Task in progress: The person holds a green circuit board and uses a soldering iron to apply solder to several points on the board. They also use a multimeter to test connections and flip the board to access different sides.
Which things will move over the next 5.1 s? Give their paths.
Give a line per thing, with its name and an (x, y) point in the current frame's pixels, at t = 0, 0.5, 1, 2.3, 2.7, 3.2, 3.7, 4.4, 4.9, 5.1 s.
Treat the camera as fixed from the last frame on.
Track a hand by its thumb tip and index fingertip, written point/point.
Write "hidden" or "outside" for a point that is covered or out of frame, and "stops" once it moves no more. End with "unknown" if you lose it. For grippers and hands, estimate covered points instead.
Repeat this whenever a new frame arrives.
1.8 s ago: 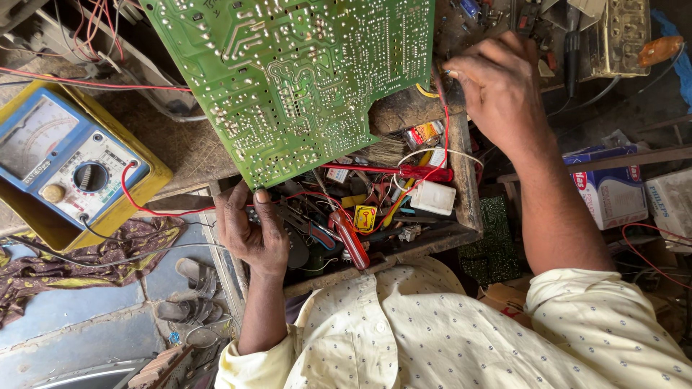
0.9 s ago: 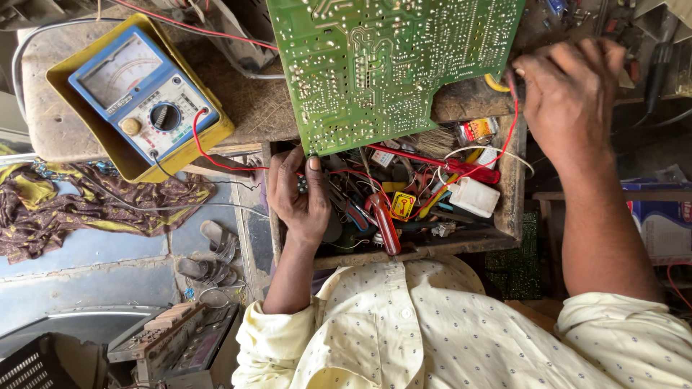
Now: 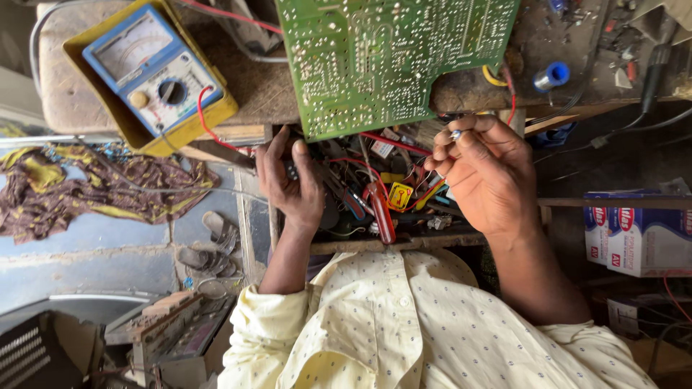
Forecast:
green and brown circuit board: (387, 32) (387, 32) (387, 32) (387, 32) (387, 32) (387, 32) (387, 32) (431, 45) (455, 105) (456, 133)
small blue electronic component: (455, 135) (464, 161) (448, 179) (454, 164) (455, 158) (437, 166) (415, 184) hidden hidden hidden
left hand: (298, 142)/(283, 128) (360, 173)/(349, 156) (440, 195)/(434, 173) (437, 180)/(448, 164) (427, 178)/(438, 172) (413, 185)/(406, 163) (407, 196)/(405, 182) (338, 51)/(331, 33) (269, 118)/(263, 101) (227, 163)/(219, 149)
right hand: (466, 138)/(457, 127) (473, 164)/(467, 153) (457, 180)/(455, 171) (461, 167)/(461, 159) (461, 162)/(461, 153) (444, 167)/(448, 162) (418, 190)/(428, 178) (533, 28)/outside (573, 109)/(634, 82) (582, 167)/(655, 147)

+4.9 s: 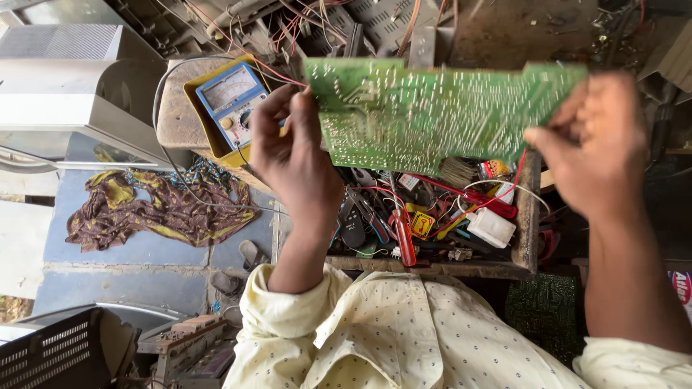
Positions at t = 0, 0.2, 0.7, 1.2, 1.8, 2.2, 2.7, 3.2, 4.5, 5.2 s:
green and brown circuit board: (438, 113) (435, 131) (401, 164) (415, 141) (399, 126) (399, 126) (399, 126) (399, 126) (385, 112) (384, 111)
small blue electronic component: hidden hidden hidden hidden hidden (407, 158) (430, 119) (448, 87) hidden hidden
left hand: (298, 99)/(296, 89) (268, 124)/(264, 116) (275, 134)/(273, 124) (300, 129)/(297, 123) (287, 126)/(280, 113) (405, 178)/(398, 163) (408, 183)/(405, 169) (318, 179)/(311, 179) (316, 143)/(309, 144) (319, 146)/(314, 141)
right hand: (534, 121)/(572, 98) (537, 162)/(586, 143) (502, 198)/(516, 204) (471, 197)/(479, 195) (484, 149)/(496, 149) (405, 166)/(408, 138) (415, 174)/(414, 155) (456, 93)/(452, 81) (376, 38)/(368, 29) (373, 37)/(359, 30)

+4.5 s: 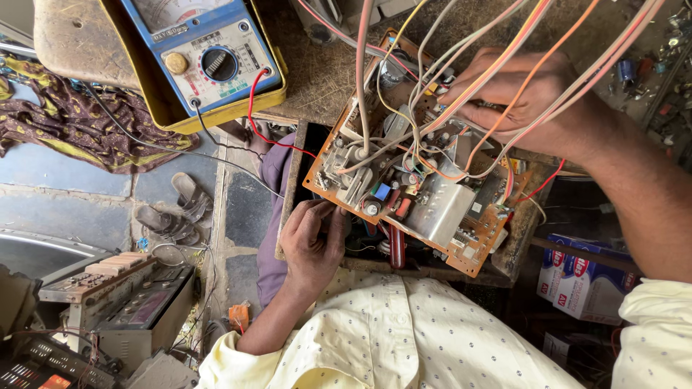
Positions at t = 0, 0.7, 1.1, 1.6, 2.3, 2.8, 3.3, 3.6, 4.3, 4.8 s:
left hand: (342, 207)/(335, 208) (344, 206)/(339, 200) (345, 210)/(340, 206) (345, 214)/(340, 210) (344, 213)/(337, 209) (344, 215)/(339, 211) stops
right hand: (459, 114)/(453, 101) (452, 106)/(437, 91) (442, 118)/(437, 102) (443, 121)/(436, 110) (439, 125)/(433, 111) (447, 126)/(432, 107) (441, 126)/(442, 114) (435, 128)/(441, 113) (443, 127)/(432, 112) (440, 132)/(428, 113)

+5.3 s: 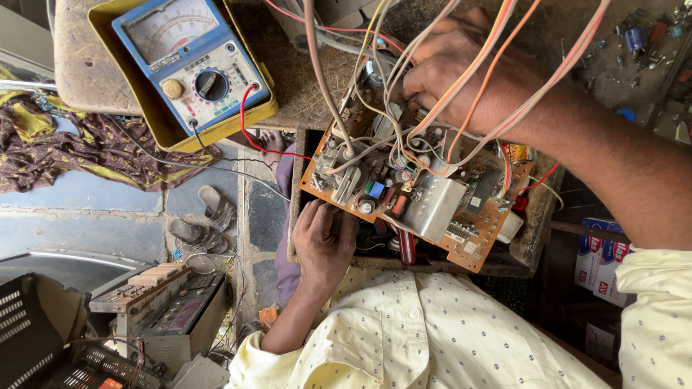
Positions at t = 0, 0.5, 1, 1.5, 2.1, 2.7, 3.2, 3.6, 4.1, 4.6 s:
green and brown circuit board: (416, 158) (422, 171) (428, 181) (449, 224) (546, 193) (517, 82) (433, 69) stops
blue solder wire spool: (625, 116) (625, 116) (625, 116) (625, 116) (625, 116) (625, 116) (625, 116) (625, 116) (558, 176) (424, 242)
left hand: (350, 210)/(343, 202) (353, 230)/(348, 227) (323, 218)/(318, 195) (341, 258)/(352, 239) (409, 292)/(394, 296) (422, 125)/(412, 124) (358, 181)/(338, 156) (370, 243)/(363, 230) (396, 259)/(383, 234) (467, 290)/(472, 258)
right hand: (422, 111)/(415, 94) (437, 129)/(423, 119) (545, 248)/(567, 236) (567, 268)/(570, 272) (680, 254)/(678, 261) (650, 95)/(665, 91) outside (648, 187)/outside (585, 215)/(626, 200) (476, 285)/(493, 276)

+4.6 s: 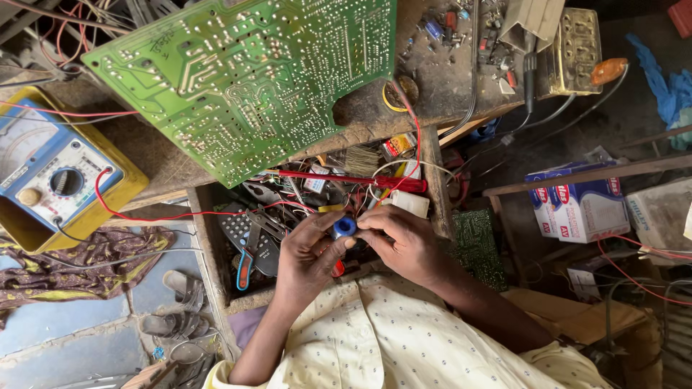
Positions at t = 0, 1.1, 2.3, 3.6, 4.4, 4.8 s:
green and brown circuit board: (254, 78) (254, 78) (254, 78) (254, 78) (250, 34) (248, 33)
blue solder wire spool: (344, 227) (278, 234) (275, 231) (252, 205) (225, 190) (224, 190)
soldering iron with black handle: (530, 65) (557, 69) (473, 37) (423, 119) (335, 122) (325, 123)
left hand: (351, 243)/(346, 214) (293, 222)/(274, 203) (285, 219)/(267, 200) (245, 191)/(226, 176) (197, 171)/(168, 155) (196, 172)/(168, 154)
right hand: (357, 235)/(360, 221) (578, 88)/(584, 77) (491, 45)/(496, 32) (457, 119)/(454, 120) (363, 125)/(362, 122) (350, 121)/(353, 117)

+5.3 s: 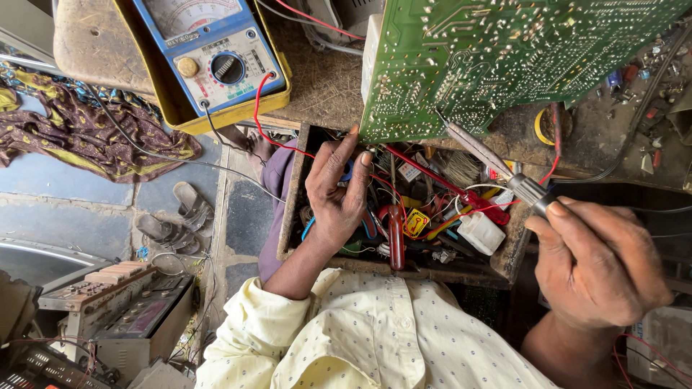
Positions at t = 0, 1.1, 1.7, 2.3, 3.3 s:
green and brown circuit board: (506, 45) (509, 50) (513, 49) (515, 48) (517, 55)
soldering iron with black handle: (526, 188) (554, 168) (554, 173) (554, 170) (561, 192)
left hand: (367, 155)/(354, 127) (370, 159)/(357, 129) (371, 157)/(358, 128) (372, 158)/(359, 130) (368, 176)/(356, 139)
right hand: (524, 216)/(557, 205) (570, 184)/(597, 171) (558, 195)/(588, 184) (563, 190)/(592, 182) (591, 206)/(589, 204)

